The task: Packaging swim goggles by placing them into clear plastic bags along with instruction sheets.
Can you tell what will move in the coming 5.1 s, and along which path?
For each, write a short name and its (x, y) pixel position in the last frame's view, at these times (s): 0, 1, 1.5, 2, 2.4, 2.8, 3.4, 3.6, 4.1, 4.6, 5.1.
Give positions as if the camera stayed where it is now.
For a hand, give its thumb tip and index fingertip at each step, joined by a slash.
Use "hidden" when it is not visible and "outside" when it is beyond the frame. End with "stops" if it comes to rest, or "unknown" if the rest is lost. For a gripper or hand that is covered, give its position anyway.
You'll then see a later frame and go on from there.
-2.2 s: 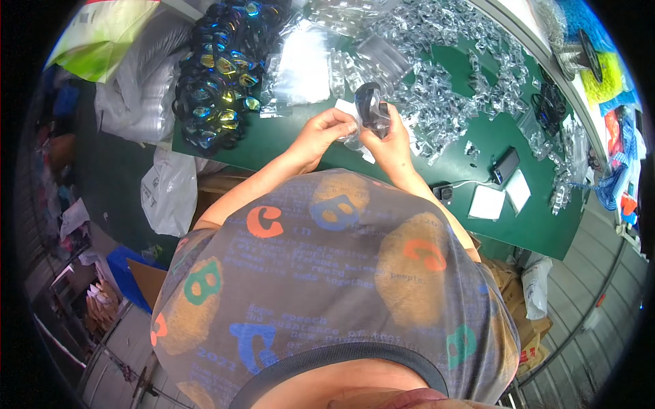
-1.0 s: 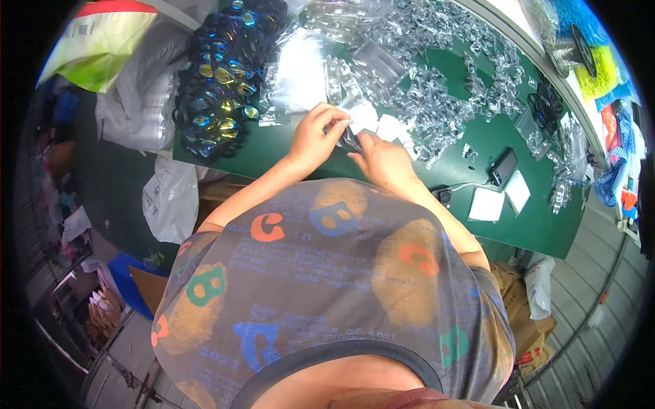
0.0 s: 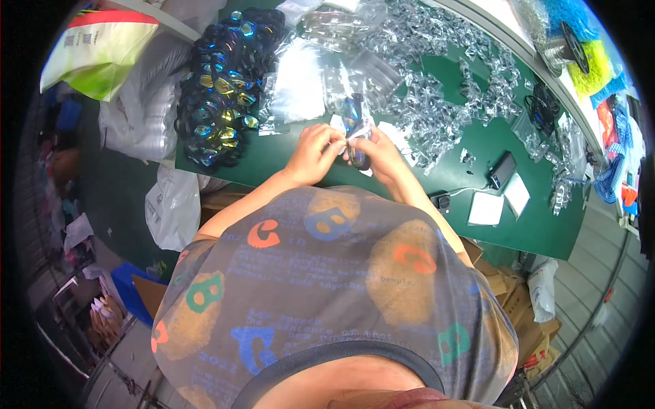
black swim goggles with mirrored lenses: (356, 133) (344, 131) (344, 139) (341, 132) (351, 125) (357, 164) (360, 172) (360, 168) (351, 165) (352, 172) (355, 172)
clear plastic bag: (354, 112) (343, 127) (343, 133) (341, 131) (349, 123) (357, 162) (358, 167) (357, 161) (350, 162) (351, 166) (354, 168)
left hand: (342, 145)/(341, 142) (343, 143)/(340, 136) (335, 144)/(336, 140) (354, 157)/(349, 148) (349, 145)/(342, 142) (348, 163)/(337, 158) (359, 159)/(357, 157) (344, 139)/(342, 135) (353, 172)/(357, 151) (350, 147)/(350, 139) (352, 166)/(355, 154)
right hand: (351, 143)/(349, 133) (352, 153)/(354, 134) (352, 154)/(357, 138) (359, 134)/(364, 136) (365, 143)/(366, 140) (372, 137)/(346, 145) (377, 141)/(355, 146) (379, 143)/(359, 147) (374, 144)/(353, 148) stops

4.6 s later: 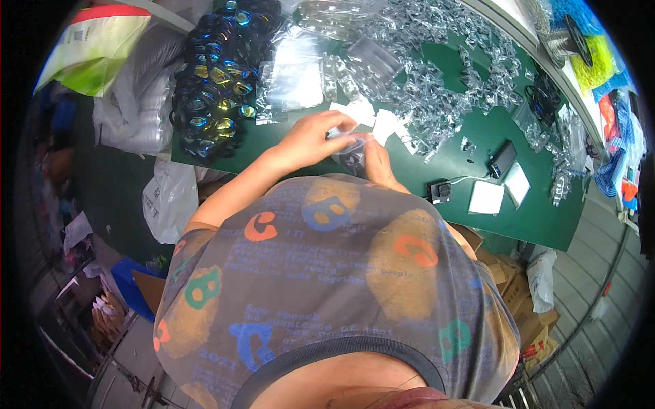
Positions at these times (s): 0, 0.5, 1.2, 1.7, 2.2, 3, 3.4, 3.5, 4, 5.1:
black swim goggles with mirrored lenses: (352, 160) (355, 160) (351, 158) (352, 157) (354, 160) (357, 140) (343, 152) (342, 154) stops
clear plastic bag: (351, 154) (354, 155) (350, 154) (351, 151) (354, 155) (358, 137) (344, 146) (343, 148) stops
left hand: (350, 134)/(350, 126) (352, 154)/(355, 142) (351, 135)/(351, 129) (347, 146)/(343, 131) (349, 144)/(350, 140) (358, 133)/(356, 127) (347, 142)/(349, 98) (346, 140)/(346, 94) (350, 140)/(347, 92) (356, 143)/(354, 94)
right hand: (371, 134)/(351, 140) (373, 132)/(352, 136) (367, 133)/(348, 140) (368, 130)/(345, 137) (373, 132)/(352, 137) (376, 127)/(372, 128) (381, 126)/(369, 127) (380, 127)/(371, 125) (372, 131)/(371, 130) (361, 131)/(359, 127)

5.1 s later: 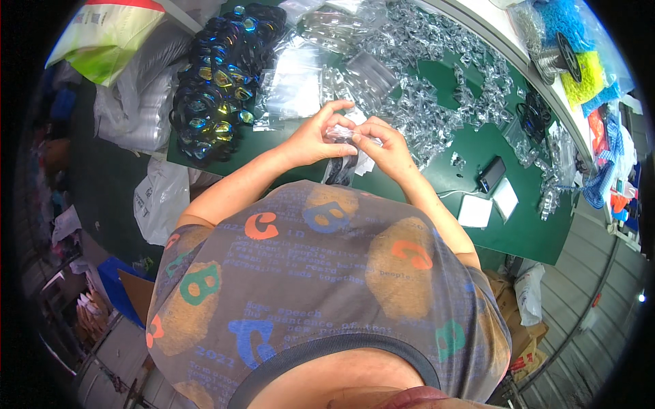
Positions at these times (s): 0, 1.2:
left hand: (351, 152)/(352, 106) (324, 142)/(327, 136)

